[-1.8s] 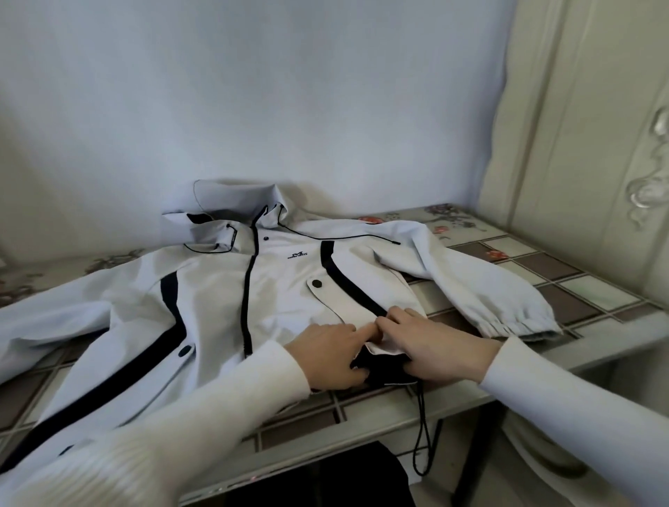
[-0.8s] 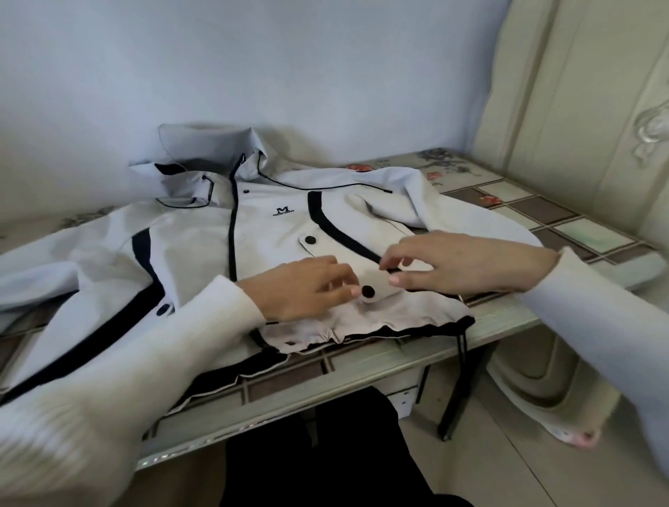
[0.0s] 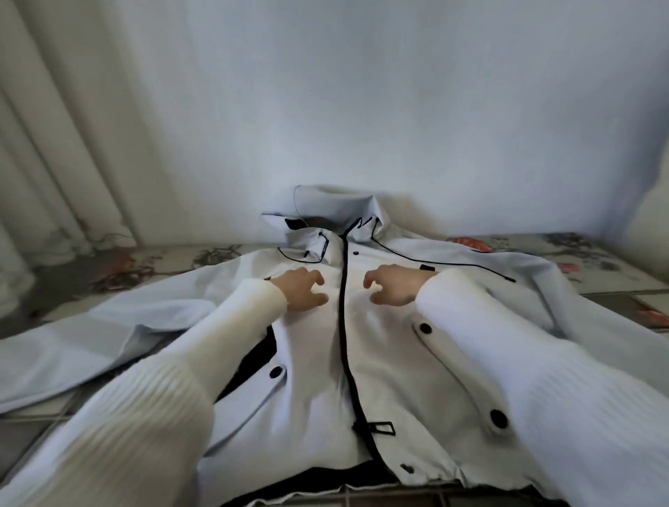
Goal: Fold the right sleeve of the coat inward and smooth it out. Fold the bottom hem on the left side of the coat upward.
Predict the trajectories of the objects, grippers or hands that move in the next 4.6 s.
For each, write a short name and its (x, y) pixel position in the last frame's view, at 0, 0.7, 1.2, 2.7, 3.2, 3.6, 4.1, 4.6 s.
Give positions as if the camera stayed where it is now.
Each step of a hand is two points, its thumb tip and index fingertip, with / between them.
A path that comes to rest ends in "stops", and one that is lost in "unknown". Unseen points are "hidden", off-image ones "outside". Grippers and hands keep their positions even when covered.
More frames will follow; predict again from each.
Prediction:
white hooded coat with black trim: (343, 340) (343, 340) (343, 340) (255, 321) (217, 317) (248, 309) (301, 312) (336, 323)
left hand: (327, 295)/(321, 277) (328, 294)/(323, 275) (322, 298)/(312, 280) outside outside (62, 239)/(58, 225) (213, 252)/(221, 208) (283, 289)/(268, 268)
right hand: (369, 294)/(364, 280) (355, 294)/(350, 275) (337, 294)/(340, 275) outside outside (84, 208)/(72, 205) (283, 141)/(280, 140) (412, 205)/(402, 196)

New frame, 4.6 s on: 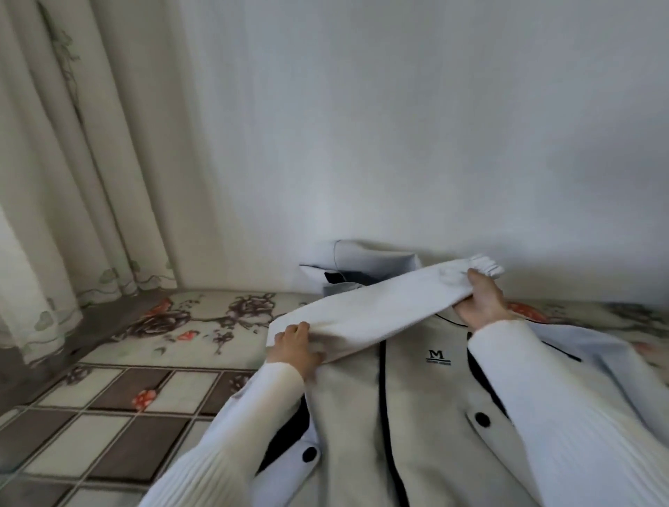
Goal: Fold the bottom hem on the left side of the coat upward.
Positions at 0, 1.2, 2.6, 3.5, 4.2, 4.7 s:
white hooded coat with black trim: (384, 402) (383, 401) (381, 388) (381, 387) (388, 407) (384, 405)
left hand: (322, 351)/(307, 325) (290, 370)/(303, 332) (289, 384)/(304, 383) (287, 375)/(287, 348) (283, 388)/(292, 345) (288, 348)/(290, 334)
right hand: (463, 271)/(452, 260) (427, 326)/(427, 312) (275, 325)/(286, 328) (283, 320)/(286, 317) (399, 334)/(407, 309) (452, 328)/(449, 308)

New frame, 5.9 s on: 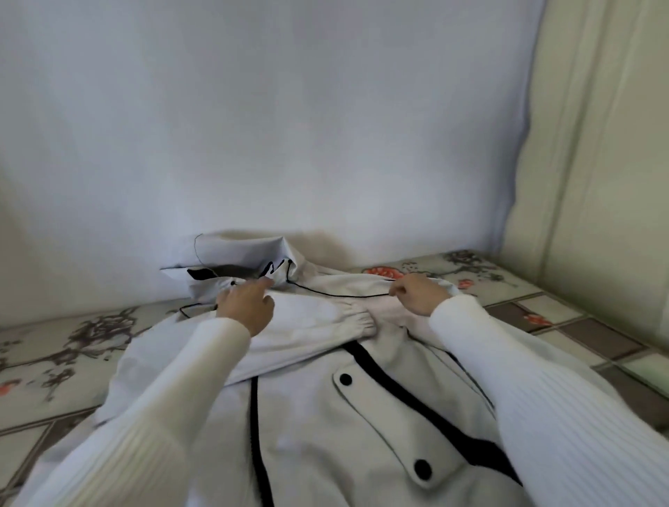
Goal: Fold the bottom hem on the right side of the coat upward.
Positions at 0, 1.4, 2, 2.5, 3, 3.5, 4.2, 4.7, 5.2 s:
white hooded coat with black trim: (277, 392) (313, 371) (304, 380) (266, 376) (266, 373) (265, 373) (265, 377) (260, 375) (260, 375)
left hand: (263, 294)/(269, 279) (475, 298)/(462, 294) (309, 230)/(328, 217) (214, 273)/(227, 267) (200, 316)/(190, 318) (185, 327)/(172, 319) (222, 334)/(197, 320) (255, 324)/(241, 307) (237, 345)/(211, 327)
right hand: (399, 288)/(391, 293) (474, 297)/(472, 286) (394, 256)/(390, 257) (333, 285)/(334, 269) (330, 298)/(333, 284) (351, 288)/(350, 272) (358, 296)/(370, 280) (280, 313)/(285, 294) (301, 324)/(313, 303)

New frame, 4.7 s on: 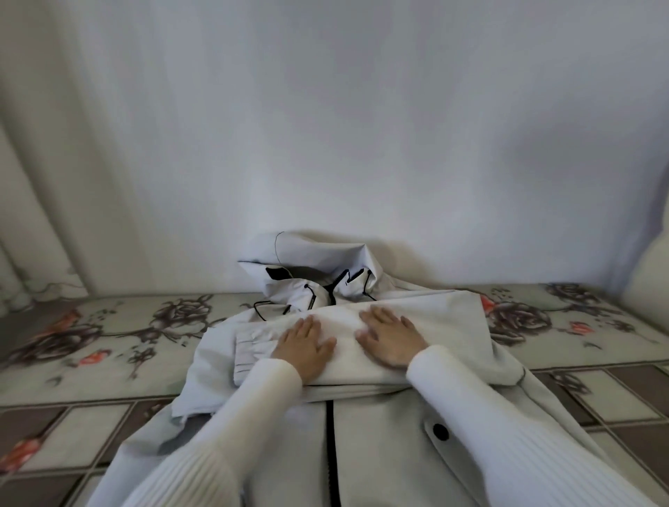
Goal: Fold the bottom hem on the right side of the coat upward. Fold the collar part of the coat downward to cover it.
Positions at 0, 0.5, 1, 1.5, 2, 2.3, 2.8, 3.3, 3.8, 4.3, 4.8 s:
white hooded coat with black trim: (334, 399) (334, 399) (334, 399) (330, 353) (331, 355) (334, 354) (338, 362) (335, 395) stops
left hand: (329, 337)/(315, 315) (308, 356)/(283, 331) (262, 286)/(262, 279) (269, 266)/(272, 260) (263, 302)/(263, 294) (252, 254)/(237, 260) (263, 253)/(272, 254) (279, 361)/(288, 362) (267, 307)/(252, 311) (255, 328)/(262, 312) (297, 285)/(302, 266)
right hand: (358, 329)/(361, 308) (378, 346)/(391, 322) (388, 281)/(386, 269) (354, 259)/(347, 260) (393, 247)/(379, 230) (408, 232)/(396, 217) (433, 244)/(412, 245) (453, 320)/(433, 326) (423, 314)/(435, 309) (426, 331)/(444, 300) (372, 292)/(367, 274)

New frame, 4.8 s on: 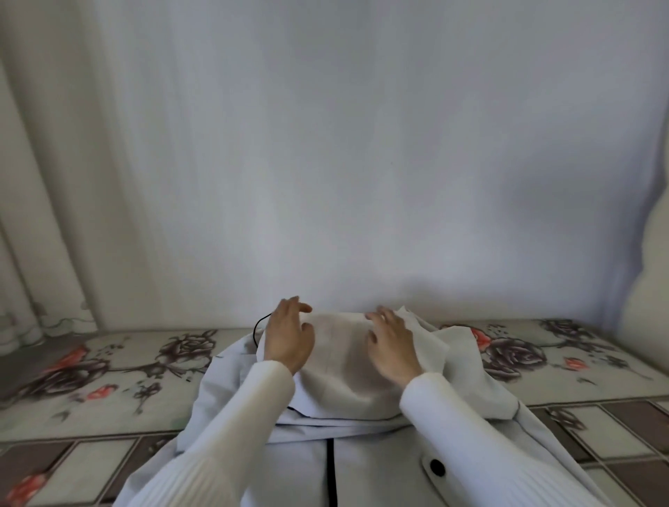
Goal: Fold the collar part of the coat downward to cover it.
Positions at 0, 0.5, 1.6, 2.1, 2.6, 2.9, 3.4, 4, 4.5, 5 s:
white hooded coat with black trim: (337, 431) (337, 431) (337, 431) (337, 431) (337, 431) (337, 434) (336, 437) (341, 429) (342, 398) (344, 378)
left hand: (300, 320)/(305, 302) (323, 377)/(310, 344) (307, 373)/(288, 349) (284, 361)/(269, 313) (305, 366)/(312, 306) (307, 378)/(315, 314) (310, 377)/(301, 353) (308, 362)/(302, 326) (305, 298)/(298, 268) (271, 309)/(285, 295)
right hand: (370, 327)/(366, 310) (347, 381)/(354, 341) (395, 368)/(399, 343) (418, 353)/(411, 310) (387, 351)/(367, 300) (387, 367)/(368, 312) (383, 363)/(382, 341) (393, 346)/(388, 329) (401, 283)/(402, 270) (414, 312)/(407, 298)

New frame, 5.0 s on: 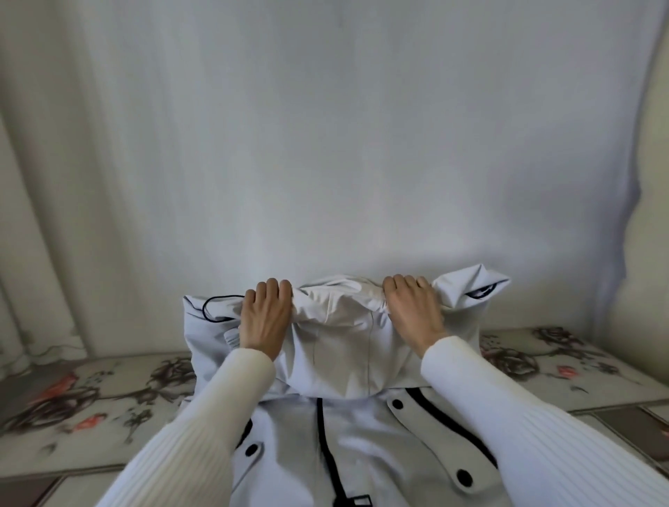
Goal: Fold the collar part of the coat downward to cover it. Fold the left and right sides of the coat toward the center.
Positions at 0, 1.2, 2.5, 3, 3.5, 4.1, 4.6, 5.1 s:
white hooded coat with black trim: (337, 397) (351, 473) (352, 470) (350, 481) (350, 481) (339, 470) (306, 477) (311, 474)
left hand: (262, 330)/(276, 315) (263, 448)/(278, 408) (323, 409)/(318, 383) (322, 451)/(307, 409) (297, 399)/(287, 399) (183, 425)/(165, 426) (174, 451)/(166, 447) (164, 444)/(161, 425)
right hand: (405, 327)/(397, 313) (449, 480)/(431, 440) (360, 418)/(349, 393) (358, 459)/(365, 402) (363, 414)/(368, 397) (286, 368)/(286, 378) (197, 405)/(221, 403) (194, 383)/(212, 375)

